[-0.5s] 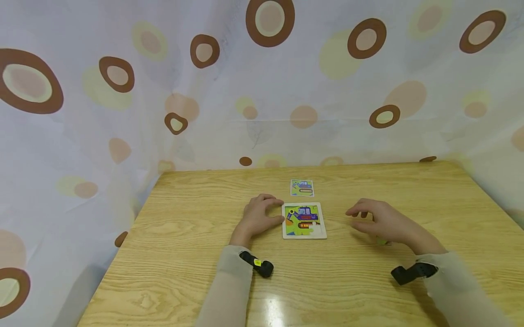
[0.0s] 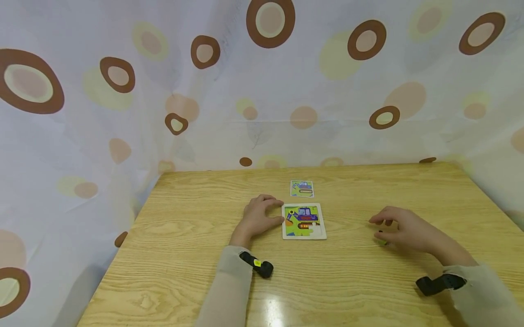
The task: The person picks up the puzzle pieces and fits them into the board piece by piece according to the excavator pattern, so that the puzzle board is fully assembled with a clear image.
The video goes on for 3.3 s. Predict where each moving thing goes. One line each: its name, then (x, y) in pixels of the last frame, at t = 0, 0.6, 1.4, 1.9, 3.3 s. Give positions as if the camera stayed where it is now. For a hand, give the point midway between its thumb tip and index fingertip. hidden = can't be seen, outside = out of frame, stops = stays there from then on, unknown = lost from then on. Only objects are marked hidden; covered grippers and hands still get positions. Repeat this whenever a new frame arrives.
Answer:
green and orange puzzle piece: (382, 240) (382, 238) (360, 235) (329, 228) (316, 229)
right hand: (373, 226) (379, 235) (360, 234) (331, 227) (318, 229)

